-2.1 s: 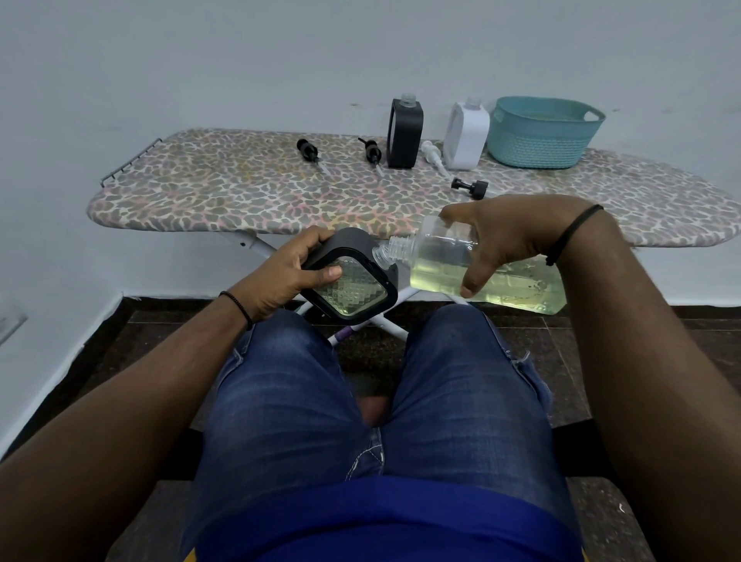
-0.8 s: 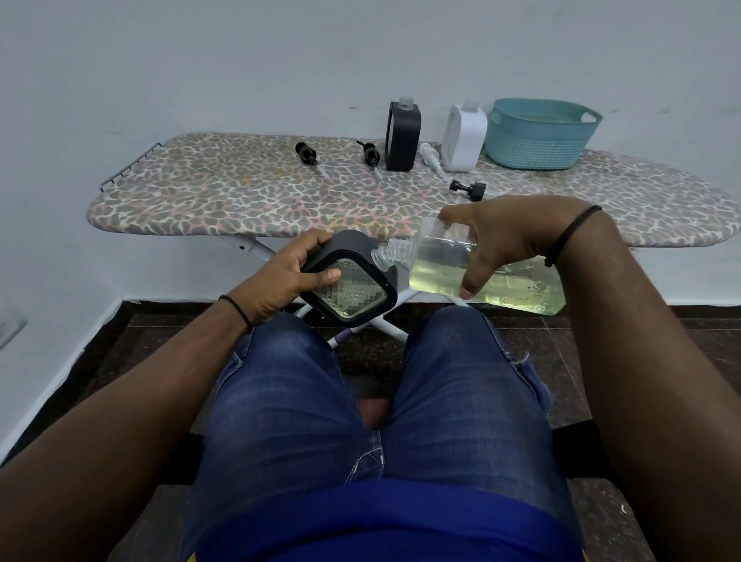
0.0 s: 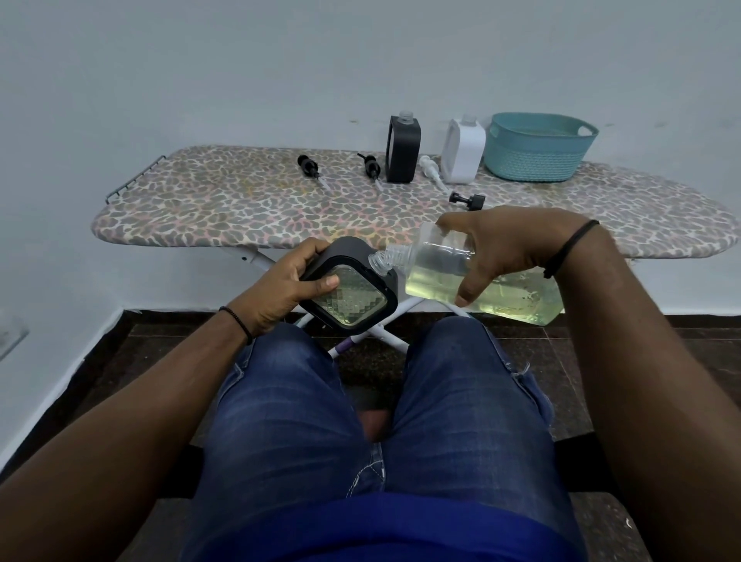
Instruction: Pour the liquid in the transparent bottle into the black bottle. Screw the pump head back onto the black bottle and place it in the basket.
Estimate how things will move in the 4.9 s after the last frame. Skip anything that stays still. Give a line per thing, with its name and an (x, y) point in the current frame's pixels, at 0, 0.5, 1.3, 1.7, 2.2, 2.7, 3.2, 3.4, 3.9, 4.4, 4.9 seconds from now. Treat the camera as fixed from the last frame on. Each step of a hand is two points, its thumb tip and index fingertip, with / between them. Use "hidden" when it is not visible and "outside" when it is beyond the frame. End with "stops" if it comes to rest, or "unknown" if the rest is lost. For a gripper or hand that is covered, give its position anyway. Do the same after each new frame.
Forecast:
black square dispenser bottle: (347, 286) (346, 271) (290, 152) (299, 143) (327, 145) (331, 162) (332, 167) (323, 165) (308, 167) (294, 177) (294, 174)
transparent plastic bottle: (476, 276) (464, 255) (413, 129) (433, 110) (469, 163) (460, 160) (459, 153) stops
left hand: (338, 278)/(342, 258) (329, 261)/(335, 240) (265, 148)/(264, 132) (278, 137)/(273, 134) (311, 139)/(304, 138) (317, 155)/(306, 155) (319, 157)/(308, 162) (310, 156)/(299, 161) (291, 161)/(284, 155) (282, 177)/(277, 166) (290, 161)/(278, 157)
right hand: (456, 305)/(430, 232) (436, 281)/(424, 205) (390, 136)/(421, 88) (409, 108)/(447, 73) (449, 165)/(486, 132) (437, 161)/(476, 129) (458, 140)/(514, 116) (422, 141)/(458, 120) (322, 176)/(334, 145) (312, 178)/(327, 154) (361, 165)/(363, 162)

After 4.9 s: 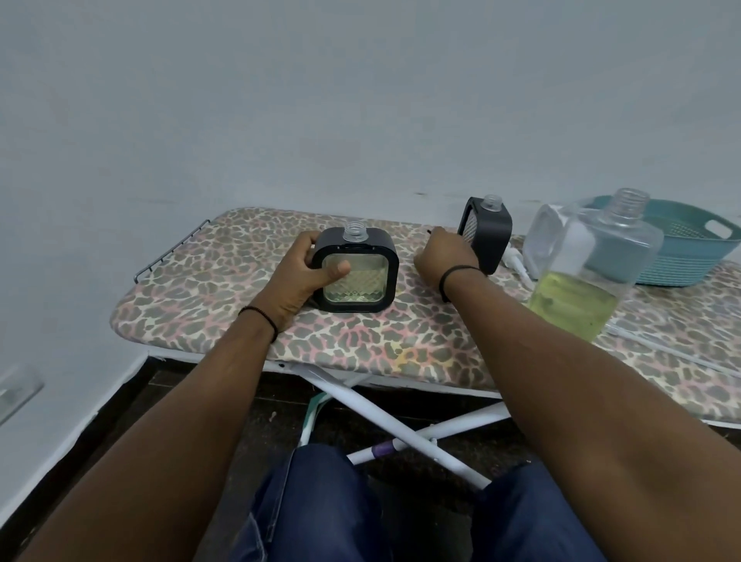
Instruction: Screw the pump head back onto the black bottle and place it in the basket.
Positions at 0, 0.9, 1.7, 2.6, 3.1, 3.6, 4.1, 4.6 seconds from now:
black square dispenser bottle: (354, 271) (358, 278) (375, 296) stops
black pump head: (443, 261) (445, 279) (401, 151) (378, 239) stops
left hand: (355, 263)/(336, 244) (353, 288)/(347, 259) (374, 310)/(365, 272) (368, 304)/(361, 268) (369, 308)/(361, 270) stops
right hand: (431, 252)/(432, 247) (431, 258)/(440, 275) (387, 144)/(398, 132) (362, 244)/(371, 231) (372, 247)/(378, 241) (364, 254)/(375, 243) stops

